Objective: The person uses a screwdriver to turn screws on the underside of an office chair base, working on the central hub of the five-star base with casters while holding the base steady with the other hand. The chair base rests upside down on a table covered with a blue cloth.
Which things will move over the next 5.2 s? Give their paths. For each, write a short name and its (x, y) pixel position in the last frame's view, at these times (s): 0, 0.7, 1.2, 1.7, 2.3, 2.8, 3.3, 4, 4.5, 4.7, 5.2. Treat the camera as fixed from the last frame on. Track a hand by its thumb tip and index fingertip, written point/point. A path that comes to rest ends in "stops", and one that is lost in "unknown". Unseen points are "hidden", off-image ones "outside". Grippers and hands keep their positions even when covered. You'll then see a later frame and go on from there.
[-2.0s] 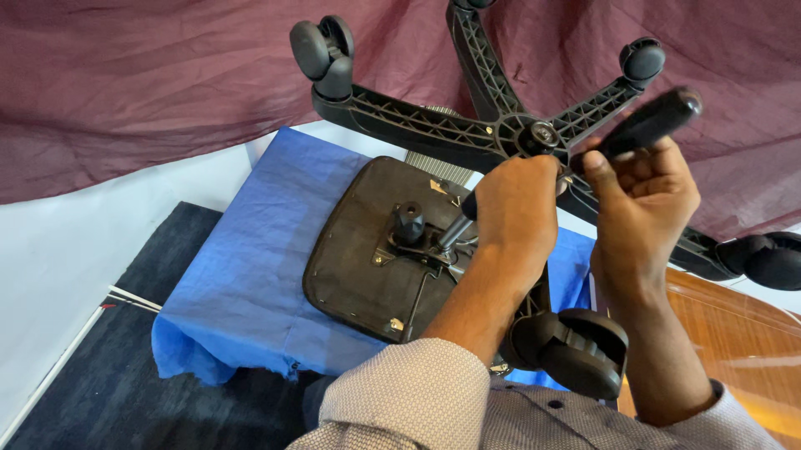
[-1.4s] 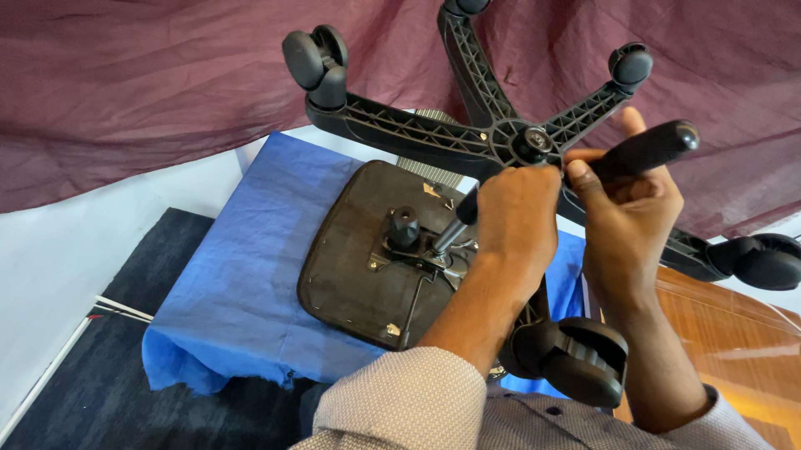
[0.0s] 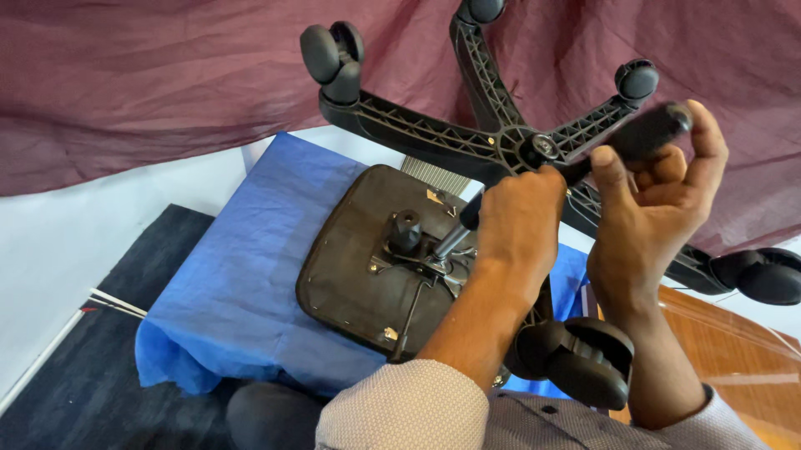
black-handled screwdriver: (622, 145) (629, 153) (635, 153) (631, 155) (627, 159) (632, 162) (629, 149) (624, 159) (626, 165) (624, 159) (617, 158)
left hand: (541, 194)/(543, 193) (533, 213)/(546, 200) (535, 208)/(548, 199) (531, 218)/(545, 198) (528, 209)/(538, 198) (525, 212)/(537, 195) (526, 215)/(537, 196) (527, 206)/(537, 195) (528, 201)/(541, 194) stops
right hand: (599, 156)/(684, 114) (657, 155)/(706, 128) (674, 149)/(710, 128) (672, 148)/(704, 131) (669, 154)/(697, 138) (674, 158)/(698, 142) (668, 149)/(706, 124) (652, 157)/(689, 139) (663, 145)/(692, 133) (666, 158)/(702, 137) (670, 149)/(689, 132)

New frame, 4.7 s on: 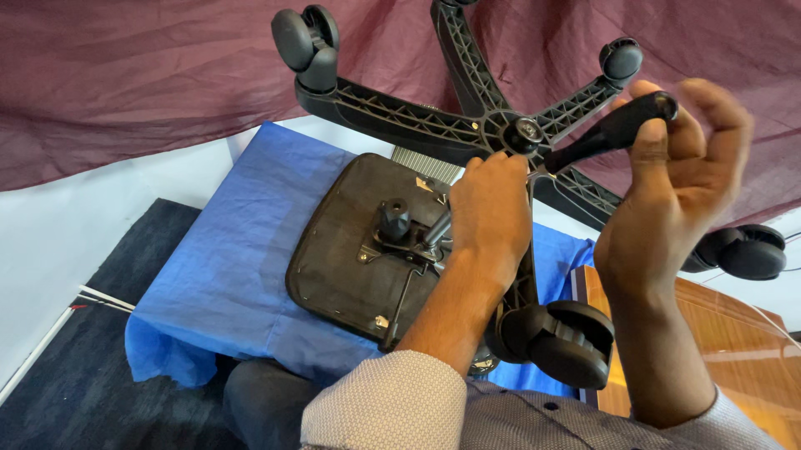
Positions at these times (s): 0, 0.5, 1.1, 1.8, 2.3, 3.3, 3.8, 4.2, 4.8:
black-handled screwdriver: (605, 136) (597, 135) (605, 132) (600, 141) (592, 144) (584, 141) (584, 144) (611, 147) (607, 147)
left hand: (510, 183)/(520, 179) (512, 183)/(521, 179) (517, 190)/(524, 171) (516, 190)/(526, 179) (517, 189)/(528, 175) (529, 175)/(532, 177) (520, 177)/(528, 176) (521, 194)/(544, 160) (584, 182)/(573, 162)
right hand: (647, 133)/(683, 110) (650, 124)/(669, 104) (659, 107)/(674, 92) (640, 113)/(663, 110) (626, 117)/(651, 110) (596, 136)/(626, 116) (603, 138)/(640, 113) (649, 125)/(677, 121) (646, 134)/(671, 123)

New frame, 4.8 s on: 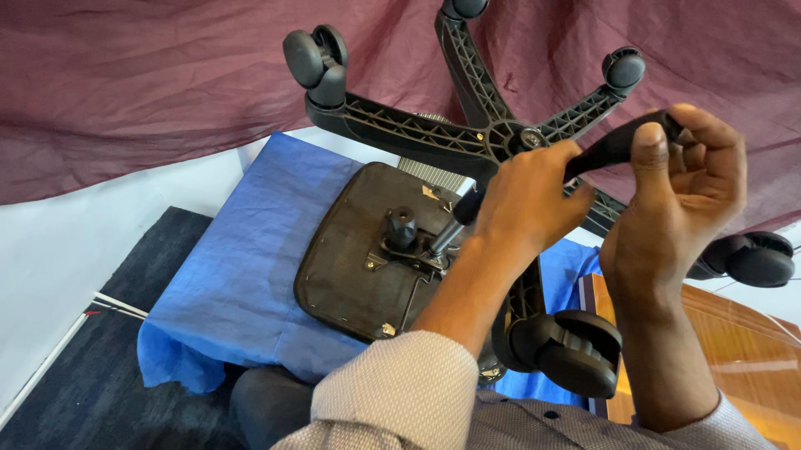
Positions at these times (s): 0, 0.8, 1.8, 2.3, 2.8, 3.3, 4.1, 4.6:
black-handled screwdriver: (612, 148) (615, 144) (616, 133) (615, 136) (612, 129) (613, 128) (612, 133) (608, 133)
left hand: (589, 183)/(578, 163) (588, 166)/(571, 166) (564, 172)/(559, 158) (556, 179)/(557, 159) (556, 180)/(556, 159) (552, 182)/(553, 160) stops
right hand: (650, 135)/(675, 123) (667, 137)/(689, 120) (673, 116)/(692, 102) (661, 118)/(684, 105) (665, 111)/(688, 92) (671, 103)/(686, 82) (676, 108)/(695, 90) (662, 111)/(677, 99)

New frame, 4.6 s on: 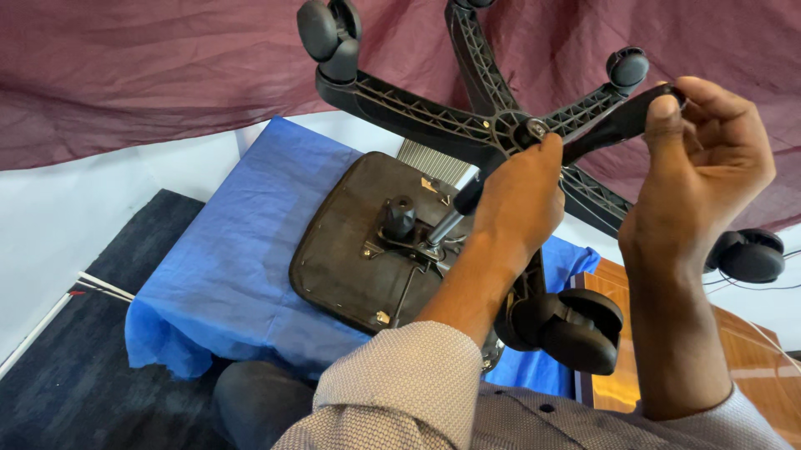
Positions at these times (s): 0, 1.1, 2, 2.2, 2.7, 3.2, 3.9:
black-handled screwdriver: (611, 127) (608, 132) (619, 133) (612, 139) (614, 145) stops
left hand: (548, 176)/(551, 157) (546, 175)/(550, 158) (566, 187)/(556, 157) (553, 178)/(552, 160) (572, 184)/(555, 154) (597, 188)/(575, 124) (607, 173)/(601, 151)
right hand: (663, 107)/(678, 96) (658, 108)/(673, 106) (681, 111)/(690, 100) (681, 117)/(688, 112) (677, 130)/(697, 119) (689, 138)/(700, 123) (671, 123)/(688, 119)

